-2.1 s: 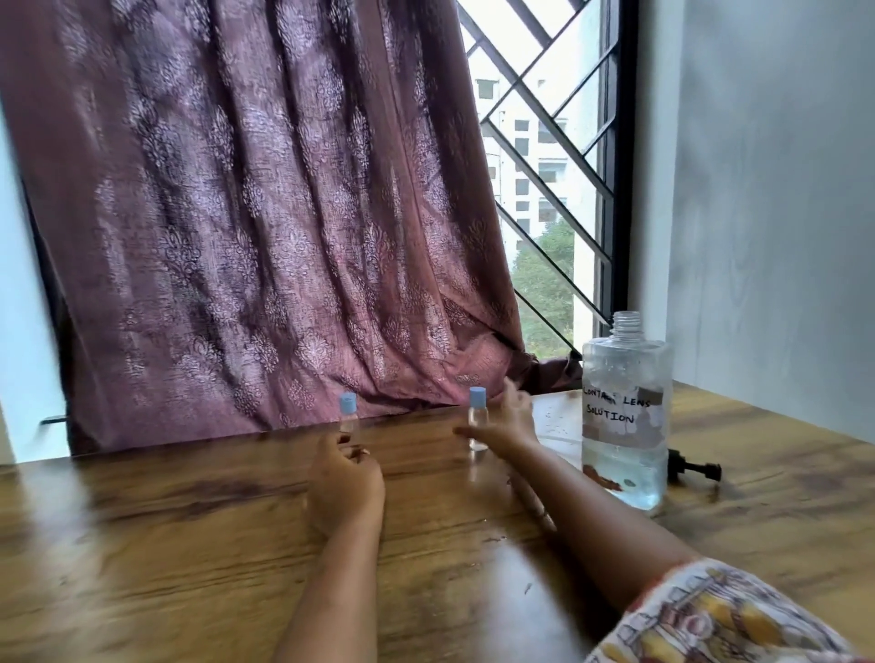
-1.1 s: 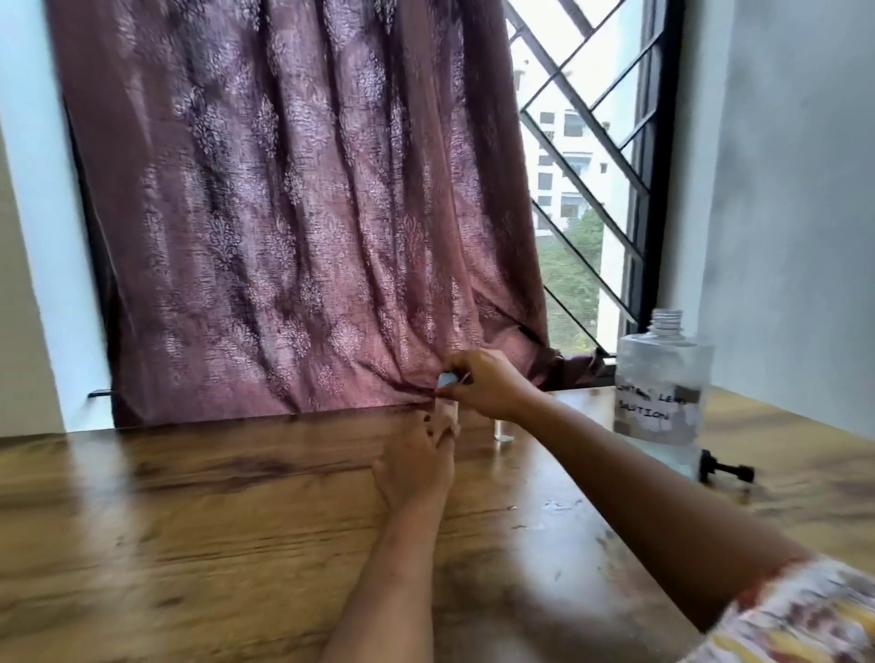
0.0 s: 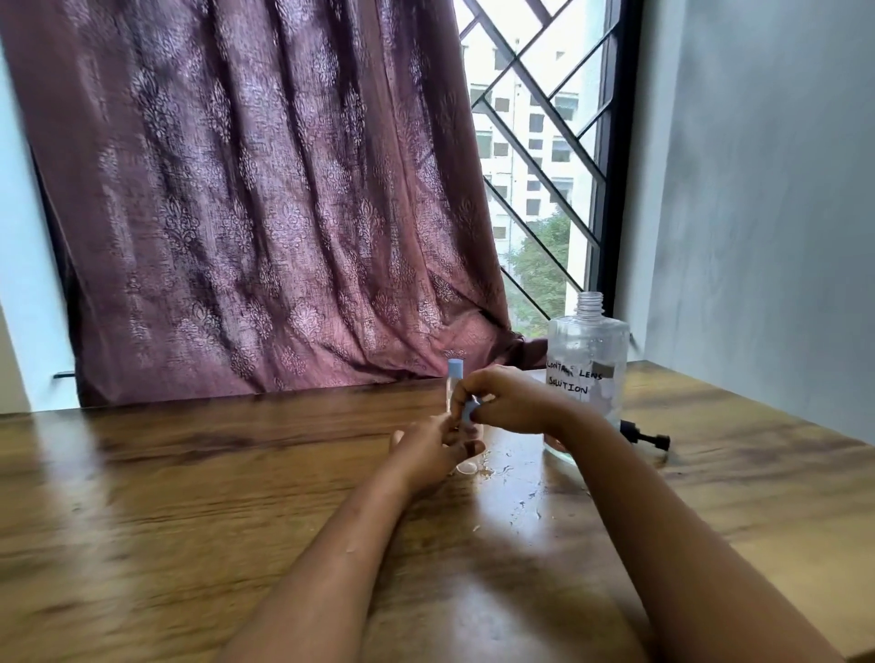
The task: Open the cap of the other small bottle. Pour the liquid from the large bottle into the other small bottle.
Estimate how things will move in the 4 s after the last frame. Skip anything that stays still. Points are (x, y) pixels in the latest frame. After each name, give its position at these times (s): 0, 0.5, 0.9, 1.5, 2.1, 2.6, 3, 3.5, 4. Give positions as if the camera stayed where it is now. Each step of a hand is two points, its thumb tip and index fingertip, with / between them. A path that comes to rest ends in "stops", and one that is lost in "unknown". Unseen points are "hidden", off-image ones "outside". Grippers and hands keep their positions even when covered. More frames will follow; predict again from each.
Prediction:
small blue bottle cap: (470, 411) (475, 412) (473, 400) (486, 420) (498, 438) stops
large clear lens solution bottle: (585, 380) (585, 380) (585, 380) (585, 380) (585, 380) (559, 370) (562, 408) (567, 406) (564, 401)
left hand: (486, 442)/(476, 430) (485, 438)/(477, 425) (487, 440)/(474, 428) (491, 449)/(479, 435) (485, 433)/(465, 400) (481, 431)/(465, 401) (475, 429)/(456, 393) stops
right hand: (473, 416)/(451, 417) (454, 401)/(479, 399) (449, 414)/(476, 409) (488, 432)/(493, 425) (567, 339)/(644, 297) (541, 407)/(566, 335) (548, 420)/(530, 354) (563, 427)/(515, 363) (562, 426)/(511, 366)

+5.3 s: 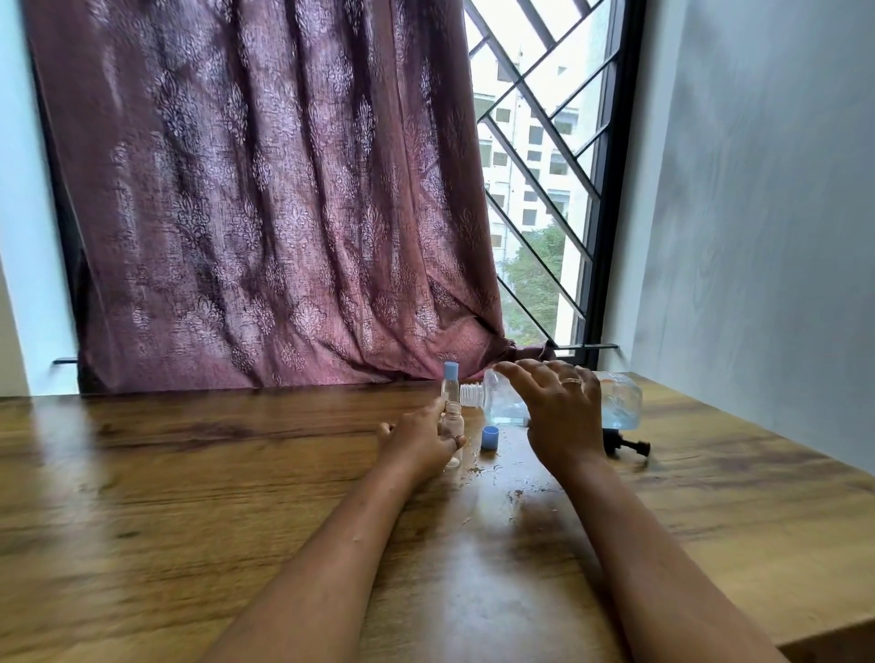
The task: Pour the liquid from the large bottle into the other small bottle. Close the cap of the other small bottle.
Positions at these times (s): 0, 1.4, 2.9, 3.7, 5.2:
left hand: (462, 429)/(449, 399) (462, 430)/(448, 394) (461, 432)/(446, 392) (464, 432)/(446, 395) (465, 435)/(450, 420)
right hand: (552, 418)/(505, 368) (553, 416)/(504, 366) (550, 414)/(505, 365) (545, 416)/(515, 353) (481, 450)/(480, 451)

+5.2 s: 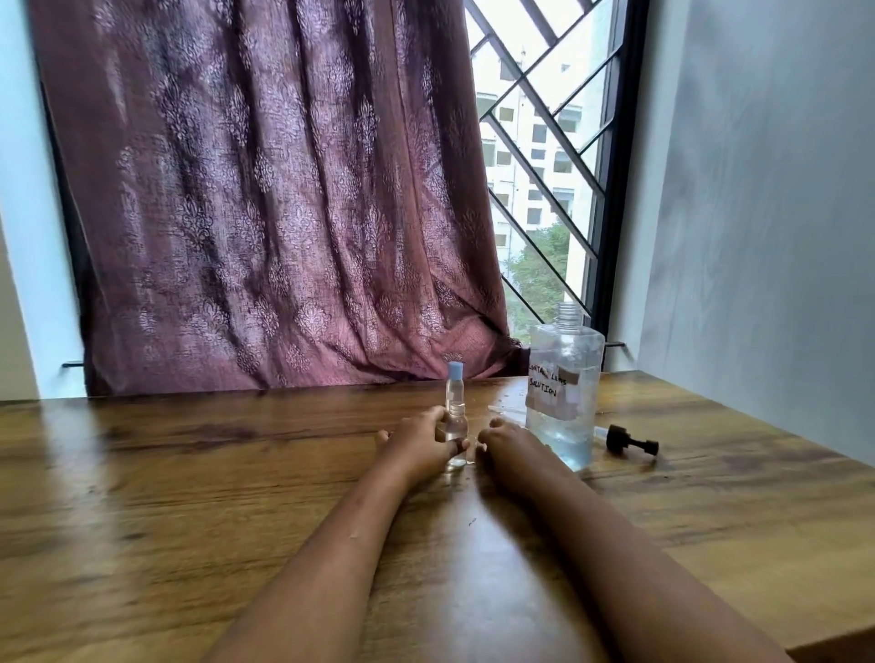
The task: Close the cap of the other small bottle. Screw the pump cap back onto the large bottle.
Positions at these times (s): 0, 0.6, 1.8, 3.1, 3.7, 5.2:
small clear bottle: (457, 436) (458, 435) (465, 438) (468, 436) (431, 391) (419, 396)
small blue bottle cap: hidden (463, 401) (470, 407) (475, 406) (439, 366) (420, 370)
left hand: (470, 435)/(455, 419) (469, 435)/(460, 416) (477, 438)/(466, 409) (480, 435)/(467, 410) (423, 401)/(406, 378) (522, 436)/(523, 409)
right hand: (487, 450)/(485, 451) (456, 410)/(456, 392) (456, 424)/(471, 384) (457, 417)/(478, 393) (430, 377)/(433, 359) (623, 433)/(610, 415)

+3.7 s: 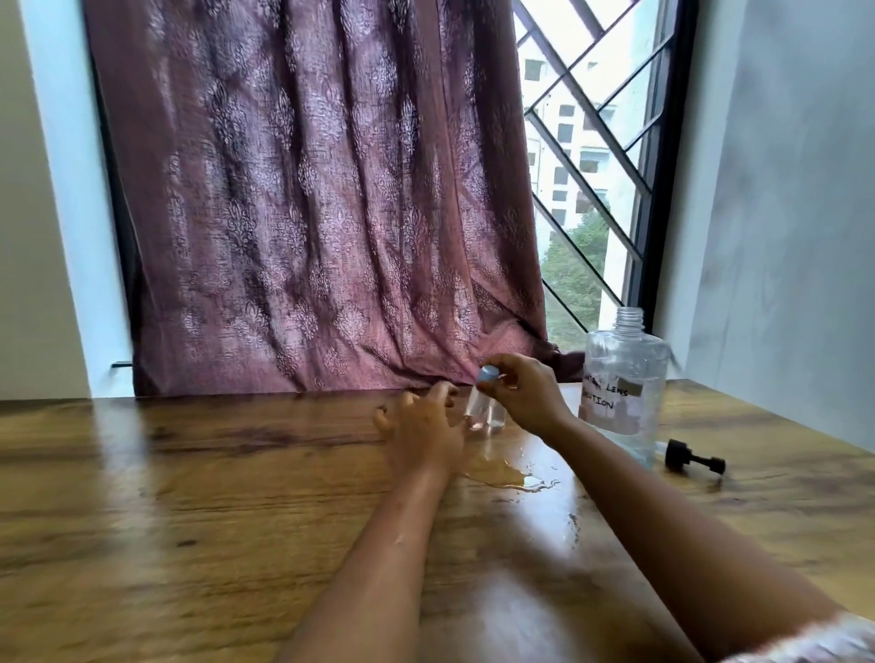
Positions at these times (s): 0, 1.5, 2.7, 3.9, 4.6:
small blue bottle cap: (488, 375) (468, 379) stops
large clear lens solution bottle: (622, 395) (622, 395) (592, 409) (615, 410) (605, 409)
black pump cap with tube: (686, 458) (690, 458) (837, 266) (739, 200) (635, 296)
left hand: (472, 411)/(453, 387) (586, 453)/(585, 424) (634, 440)/(547, 378) (649, 455)/(572, 378) (640, 444)/(558, 373)
right hand: (478, 386)/(481, 367) (690, 451)/(673, 430) (781, 274)/outside (696, 236)/(722, 155) (613, 342)/(628, 266)

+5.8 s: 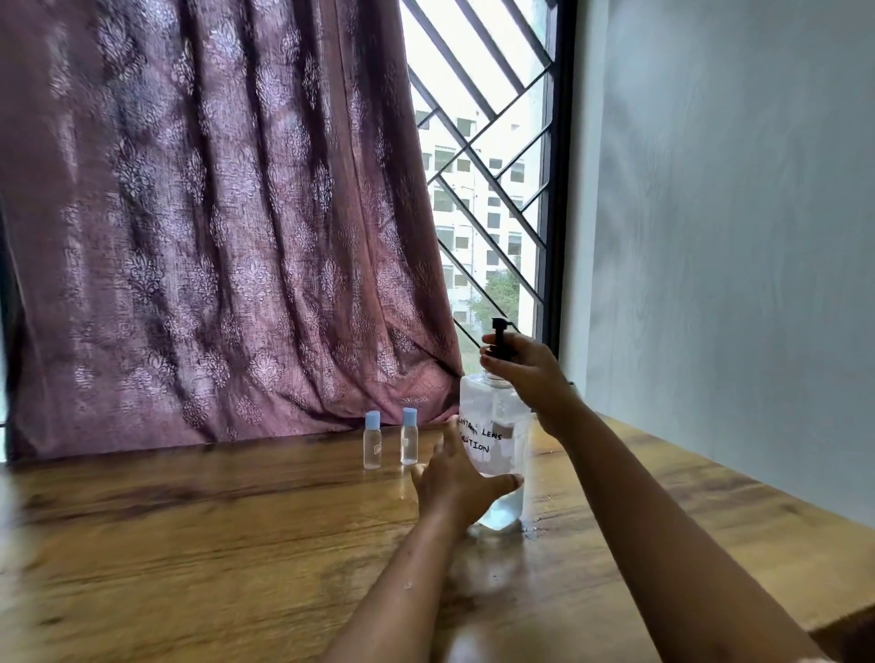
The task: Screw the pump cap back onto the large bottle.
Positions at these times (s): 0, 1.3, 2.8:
large clear lens solution bottle: (492, 444) (492, 445) (466, 409)
black pump cap with tube: (500, 342) (500, 345) (464, 335)
left hand: (522, 471)/(453, 410) (526, 469)/(451, 412) (450, 451)/(438, 424)
right hand: (481, 361)/(483, 339) (476, 357)/(486, 357) (481, 380)/(533, 330)

